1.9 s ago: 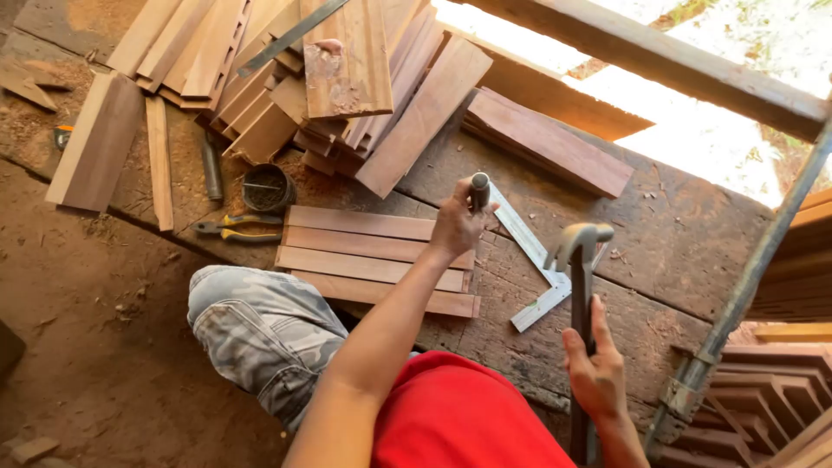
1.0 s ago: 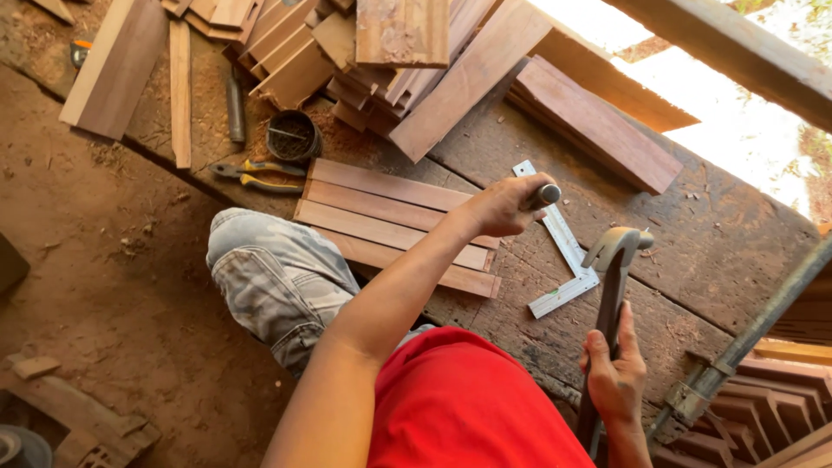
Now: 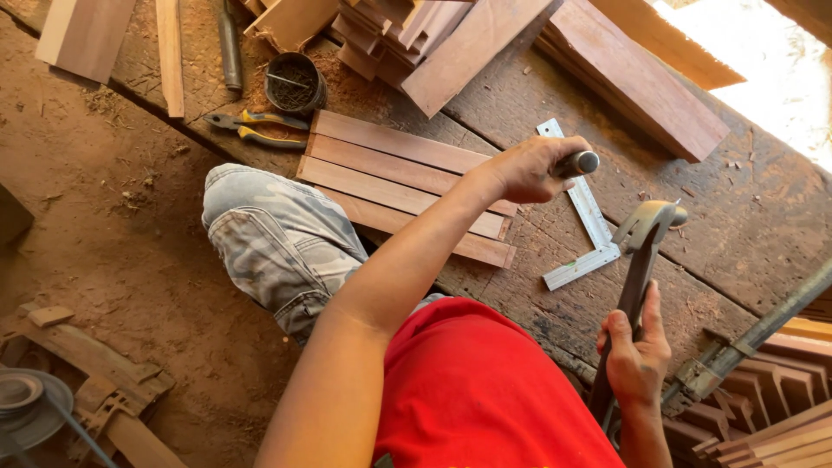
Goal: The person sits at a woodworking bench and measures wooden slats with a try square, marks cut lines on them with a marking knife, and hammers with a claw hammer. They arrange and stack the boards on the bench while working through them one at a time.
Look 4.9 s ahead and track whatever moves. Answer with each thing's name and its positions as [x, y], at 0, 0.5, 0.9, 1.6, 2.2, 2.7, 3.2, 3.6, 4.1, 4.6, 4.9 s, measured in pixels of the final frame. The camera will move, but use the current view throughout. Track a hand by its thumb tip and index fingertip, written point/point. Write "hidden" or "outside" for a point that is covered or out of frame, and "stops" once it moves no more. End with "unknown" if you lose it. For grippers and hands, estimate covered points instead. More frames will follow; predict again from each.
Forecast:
claw hammer: [636, 286] [634, 290] [632, 288] [629, 286] [632, 278] [625, 279] [628, 280] [629, 283] [630, 279] [658, 259] [603, 237]
black-handled chisel: [571, 166] [582, 147] [574, 148] [577, 159] [574, 167] [573, 158] [575, 153] [577, 157] [572, 160] [568, 166] [566, 169]
left hand: [568, 181]/[585, 164] [580, 167]/[598, 145] [573, 166]/[590, 145] [572, 176]/[597, 153] [567, 179]/[592, 160] [570, 175]/[589, 152] [571, 172]/[590, 151] [572, 178]/[594, 156] [568, 179]/[588, 160] [563, 184]/[585, 162] [567, 189]/[586, 169]
right hand: [617, 315]/[654, 281] [617, 319]/[654, 284] [615, 319]/[651, 284] [612, 314]/[648, 279] [616, 308]/[651, 273] [613, 307]/[645, 270] [609, 313]/[648, 275] [608, 313]/[650, 276] [609, 313]/[650, 272] [628, 301]/[678, 258] [588, 277]/[618, 236]

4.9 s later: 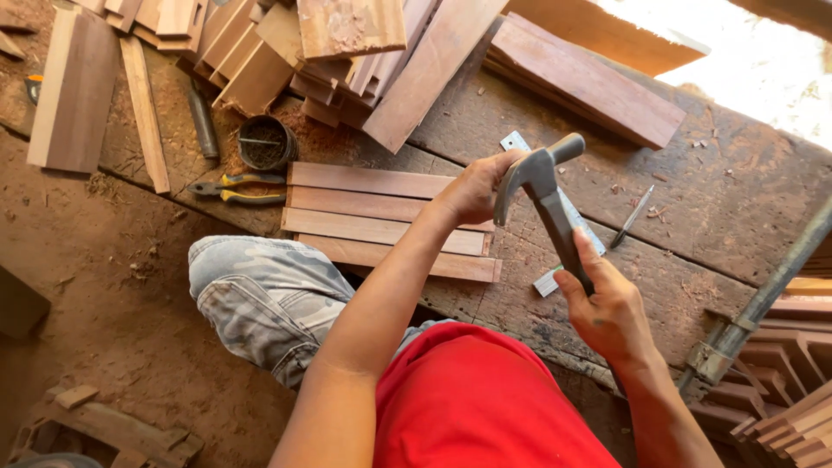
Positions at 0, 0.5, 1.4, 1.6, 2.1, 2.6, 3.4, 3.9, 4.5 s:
claw hammer: [562, 234] [582, 226] [647, 225] [615, 256] [602, 287] [615, 296] [601, 287] [631, 237] [632, 231]
black-handled chisel: [520, 175] [518, 179] [504, 186] [509, 186] [567, 201] [516, 134] [508, 149] [505, 167] [509, 181]
left hand: [524, 193]/[537, 172] [514, 197]/[536, 174] [508, 200]/[520, 180] [513, 203]/[524, 179] [560, 208]/[570, 195] [527, 157]/[521, 107] [512, 166]/[519, 127] [511, 182]/[518, 146] [518, 197]/[518, 166]
right hand: [557, 276]/[575, 231] [571, 269]/[582, 235] [628, 288]/[663, 244] [589, 280]/[613, 245] [593, 310]/[614, 277] [605, 320]/[629, 289] [594, 313]/[618, 278] [616, 274]/[653, 219] [605, 282]/[658, 228]

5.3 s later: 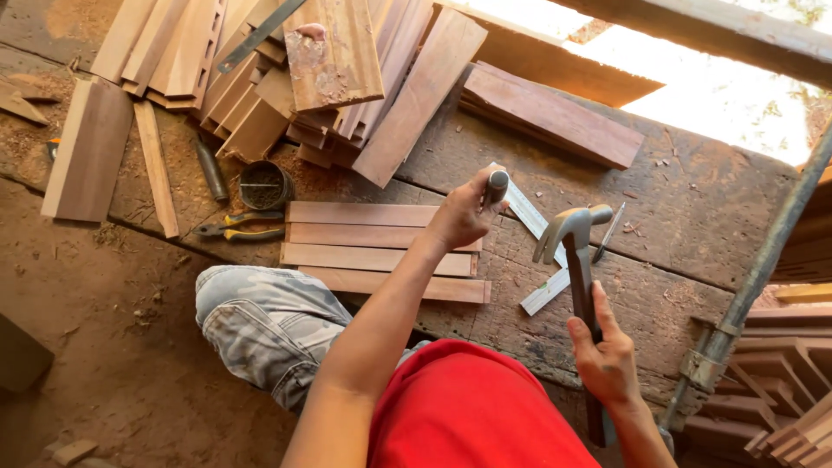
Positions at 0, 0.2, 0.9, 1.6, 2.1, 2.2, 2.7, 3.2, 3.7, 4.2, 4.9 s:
claw hammer: [581, 292] [580, 288] [635, 290] [622, 315] stops
black-handled chisel: [494, 190] [490, 191] [454, 199] [562, 277] [515, 265] [512, 266] [513, 263] [512, 261] [508, 263] [512, 258] [495, 259]
left hand: [502, 206]/[504, 169] [498, 205]/[502, 175] [473, 211]/[464, 182] [538, 315]/[550, 294] [425, 223]/[411, 205] [416, 213]/[410, 208] [435, 225]/[418, 206] [433, 215]/[414, 198] [439, 223]/[425, 199] stops
right hand: [573, 324]/[597, 282] [571, 321]/[595, 278] [618, 308]/[649, 284] [553, 278]/[549, 273] [516, 299]/[525, 268] [516, 301]/[526, 274] [515, 296]/[524, 271] [513, 296]/[525, 271] [513, 294]/[520, 269] [523, 291]/[526, 263] [491, 291]/[502, 266]

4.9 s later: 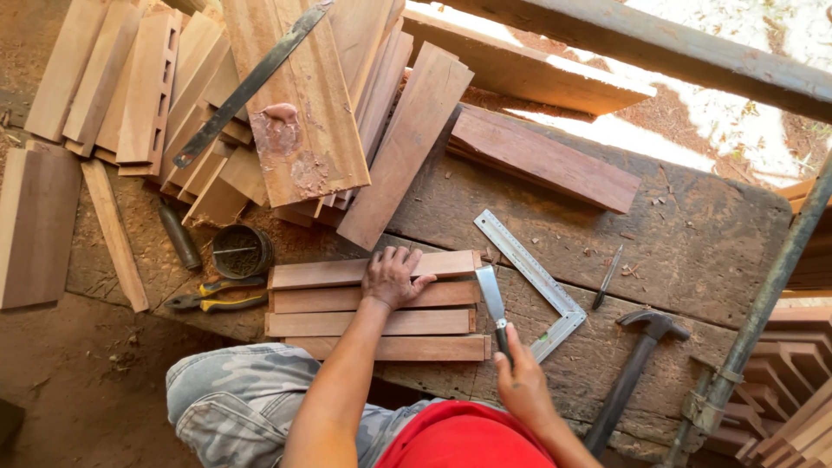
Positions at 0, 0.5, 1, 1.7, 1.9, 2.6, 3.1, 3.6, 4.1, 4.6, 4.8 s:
black-handled chisel: [498, 316] [504, 280] [499, 317] [491, 302] [528, 284] [543, 335] [564, 328] [517, 325] [527, 339] [509, 320] [544, 367]
narrow wooden slat: [373, 269] [374, 271] [375, 271] [376, 274] [376, 269] [387, 278] [372, 279] [370, 276] [365, 264] stops
set of three wooden slats: [370, 322] [370, 322] [370, 322] [370, 322] [370, 322] [370, 322] [370, 322] [370, 322] [370, 322] [364, 342] [359, 347]
left hand: [435, 274]/[416, 250] [434, 275]/[414, 252] [433, 276]/[414, 249] [433, 276]/[414, 253] [429, 275]/[414, 252] [446, 278]/[429, 265] [429, 282]/[413, 265] [422, 283]/[406, 255] [415, 267]/[400, 239] [415, 389]/[444, 322] [408, 396]/[441, 332]
right hand: [497, 354]/[506, 322] [500, 320]/[513, 291] [501, 357]/[509, 327] [490, 338]/[501, 307] [521, 332]/[537, 298] [543, 377]/[557, 344] [561, 371]/[580, 342] [525, 363]/[529, 331] [547, 365]/[542, 339] [527, 356]/[524, 329] [560, 397]/[558, 373]

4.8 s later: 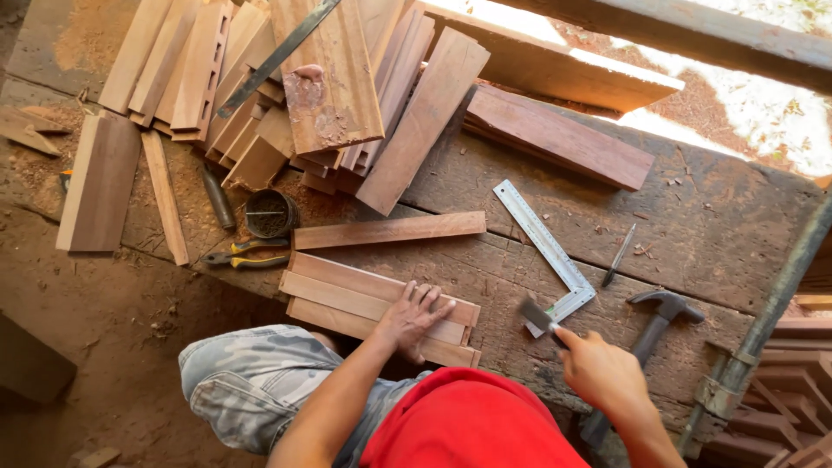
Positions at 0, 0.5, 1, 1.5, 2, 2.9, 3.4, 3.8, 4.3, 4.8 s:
claw hammer: [641, 351] [641, 351] [641, 351] [641, 351] [641, 351] [641, 340] [643, 343] [644, 340] [650, 353] [595, 309]
black-handled chisel: [550, 326] [563, 347] [593, 312] [563, 308] [532, 302] [490, 247] [497, 246] [497, 248] [493, 224] [489, 244]
narrow wooden slat: [390, 230] [390, 230] [390, 230] [388, 250] [379, 250] stops
set of three wooden slats: [374, 308] [376, 303] [396, 292] stops
left hand: [418, 360]/[453, 300] [423, 355]/[454, 289] [455, 251]/[442, 223] [427, 256]/[425, 236] [474, 286]/[493, 264] [490, 259]/[505, 238] [501, 261]/[510, 238] [500, 262]/[510, 240] [499, 245]/[508, 222] [494, 261]/[504, 239]
right hand: [564, 353]/[564, 334] [583, 377]/[581, 355] [609, 359]/[615, 327] [581, 349]/[587, 319] [537, 333]/[530, 306] [616, 343]/[663, 340] [617, 346]/[663, 343] [624, 346]/[661, 339] [638, 361]/[642, 357] [577, 326]/[602, 282]

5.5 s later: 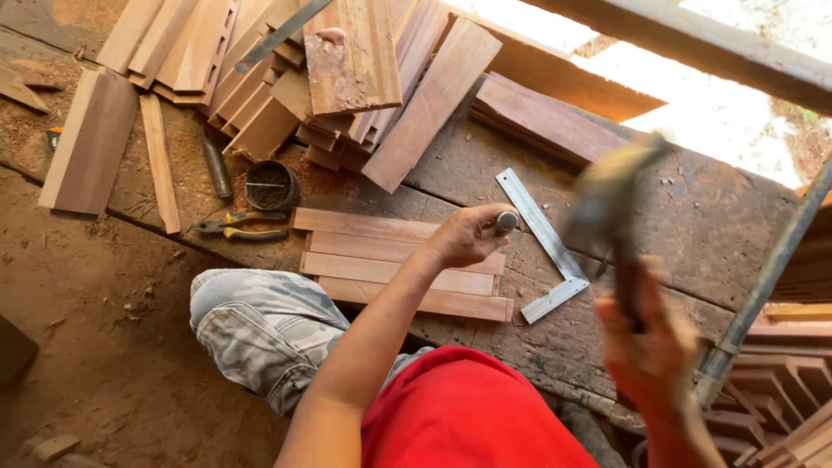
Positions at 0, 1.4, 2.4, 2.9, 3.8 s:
claw hammer: [627, 266] [585, 307] [579, 302] [713, 318] [562, 295]
black-handled chisel: [501, 225] [509, 194] [505, 202] [507, 232] [526, 212]
left hand: [504, 242]/[517, 218] [519, 209]/[517, 173] [506, 220]/[516, 179] [508, 246]/[517, 221] [528, 229]/[536, 205]
right hand: [607, 301]/[622, 271] [571, 332]/[597, 291] [567, 331]/[593, 288] [633, 334]/[640, 334] [555, 331]/[577, 290]

